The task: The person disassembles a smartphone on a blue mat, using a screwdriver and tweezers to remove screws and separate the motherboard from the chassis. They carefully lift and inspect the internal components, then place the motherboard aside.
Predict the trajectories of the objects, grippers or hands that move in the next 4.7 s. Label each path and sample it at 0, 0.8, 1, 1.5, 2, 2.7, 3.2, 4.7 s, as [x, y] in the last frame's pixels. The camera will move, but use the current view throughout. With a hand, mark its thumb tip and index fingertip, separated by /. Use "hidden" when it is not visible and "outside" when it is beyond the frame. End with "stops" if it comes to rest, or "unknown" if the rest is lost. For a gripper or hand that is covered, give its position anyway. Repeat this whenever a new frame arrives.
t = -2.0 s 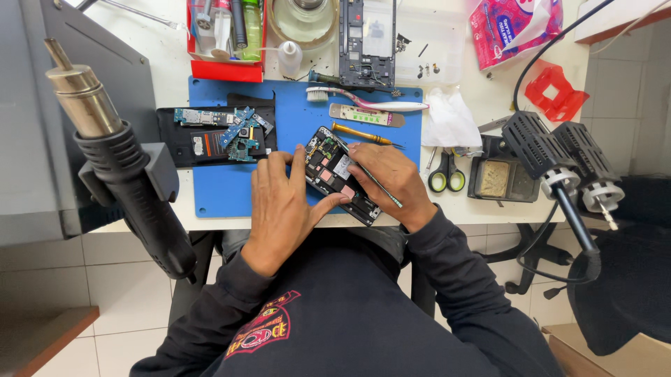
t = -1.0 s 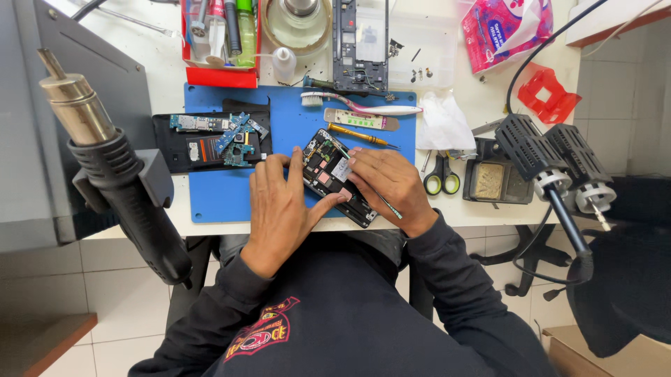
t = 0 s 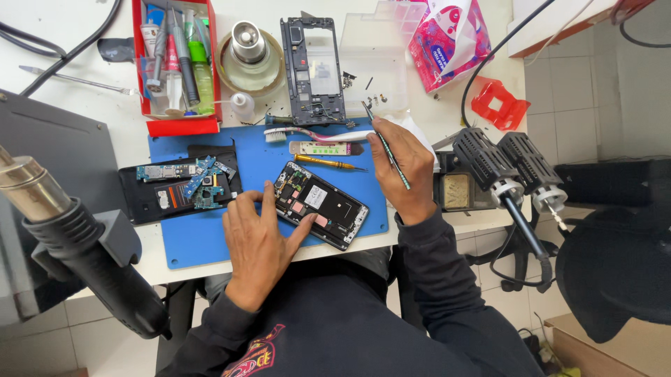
green metal tweezers: [387, 149] [387, 133] [387, 136] [406, 144] [392, 143] [395, 141] [395, 144] [333, 198]
left hand: [315, 214]/[269, 184] [311, 213]/[271, 181] [311, 212]/[271, 182] [311, 213]/[272, 182] [310, 211]/[272, 183] [308, 211]/[271, 182] [307, 211]/[271, 182] [301, 205]/[271, 184]
right hand: [371, 134]/[370, 122] [375, 117]/[374, 106] [374, 120]/[376, 108] [395, 131]/[399, 118] [381, 132]/[383, 119] [383, 126]/[385, 115] [383, 126]/[381, 112] [311, 191]/[311, 182]

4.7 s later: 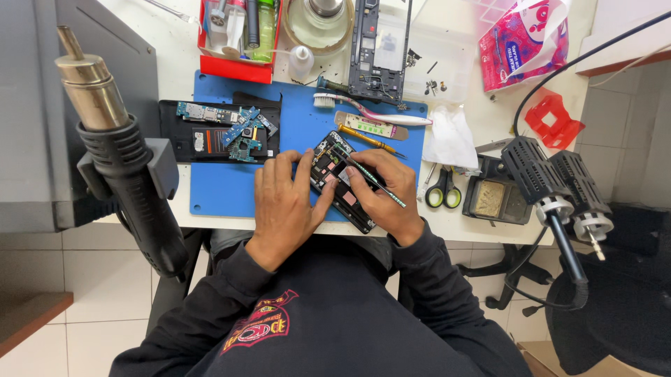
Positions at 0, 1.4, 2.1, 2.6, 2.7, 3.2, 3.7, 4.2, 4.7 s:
green metal tweezers: [371, 179] [362, 185] [359, 187] [368, 186] [367, 186] [374, 177] stops
right hand: [350, 166]/[352, 157] [344, 178]/[341, 165] [343, 180]/[342, 166] [346, 178]/[348, 167] [347, 177]/[348, 167] [354, 171]/[350, 163] stops

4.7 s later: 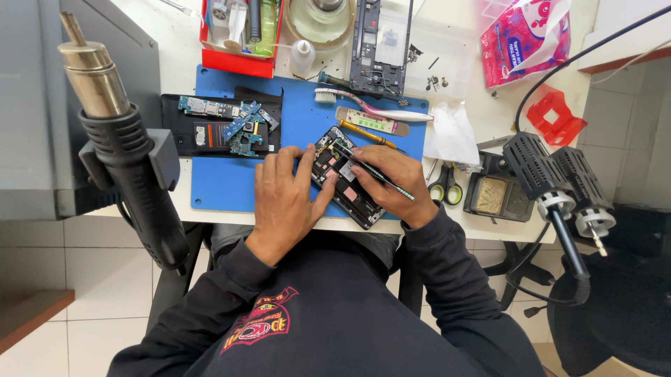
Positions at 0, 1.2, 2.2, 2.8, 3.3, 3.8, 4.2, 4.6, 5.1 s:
green metal tweezers: [374, 174] [370, 173] [428, 162] [447, 122] [447, 114] [454, 124] [418, 159] [370, 172] [370, 169]
right hand: [352, 167]/[353, 155] [348, 166]/[349, 155] [411, 148]/[417, 141] [434, 104]/[439, 99] [432, 95]/[442, 91] [442, 104]/[450, 98] [389, 147]/[395, 139] [345, 168]/[346, 158] [349, 166]/[348, 157]

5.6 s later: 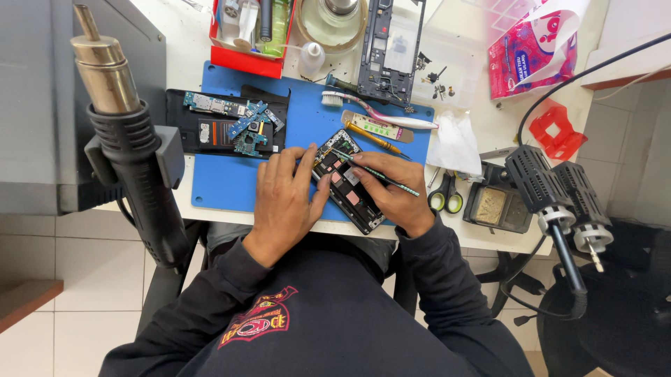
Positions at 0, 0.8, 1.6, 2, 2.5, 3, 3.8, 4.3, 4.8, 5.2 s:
opened black smartphone chassis: [350, 181] [351, 181] [350, 181] [350, 181] [349, 180] [356, 180] [364, 182] stops
green metal tweezers: [375, 174] [374, 175] [370, 177] [371, 177] [382, 175] [399, 179] [460, 145] [479, 134] [469, 122] [480, 137]
tiny gold and black phone component: hidden hidden hidden hidden hidden hidden [434, 95] [462, 87] [453, 82] [452, 73]
left hand: [328, 174]/[315, 145] [328, 175]/[315, 145] [329, 174]/[315, 145] [328, 174]/[315, 145] [325, 176]/[315, 145] [330, 175]/[319, 143] [339, 172]/[339, 150] [341, 173]/[341, 152] [340, 172]/[339, 150] [335, 165]/[336, 142]
right hand: [356, 170]/[355, 161] [351, 173]/[352, 162] [346, 171]/[346, 161] [348, 170]/[348, 162] [359, 168]/[363, 159] [373, 167]/[378, 159] [446, 124]/[450, 117] [470, 113]/[475, 108] [458, 104]/[467, 98] [469, 115]/[476, 112]

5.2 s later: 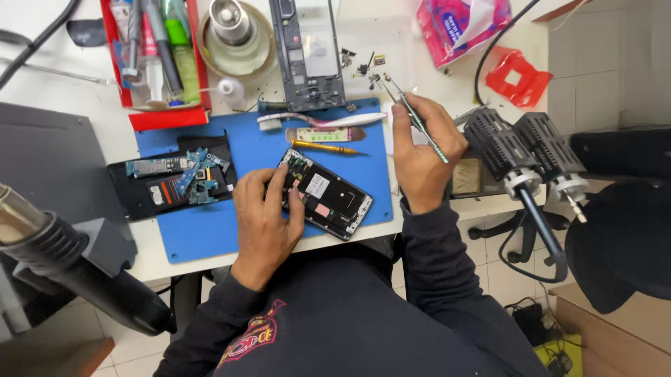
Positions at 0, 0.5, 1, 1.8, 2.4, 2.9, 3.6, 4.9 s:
opened black smartphone chassis: [325, 194] [320, 198] [319, 197] [314, 204] [281, 206] [271, 197] [278, 196] [270, 207]
green metal tweezers: [417, 120] [369, 181] [358, 182] [358, 188] [335, 170] [339, 166] [290, 139] [294, 164]
gold precision screwdriver: [328, 148] [328, 148] [328, 148] [328, 148] [323, 144] [328, 154] [284, 136] [292, 126]
left hand: [292, 188]/[285, 166] [275, 186]/[271, 165] [279, 192]/[271, 171] [280, 197]/[265, 173] [225, 206]/[232, 194] [207, 204]/[213, 191] [221, 198]/[227, 186] [205, 208]/[211, 194]
right hand: [398, 102]/[405, 97] [351, 184]/[338, 174] [342, 188]/[333, 177] [336, 191]/[330, 186] [317, 203]/[308, 173] [335, 168]/[315, 164] [289, 141]/[273, 145] [329, 130]/[322, 119]

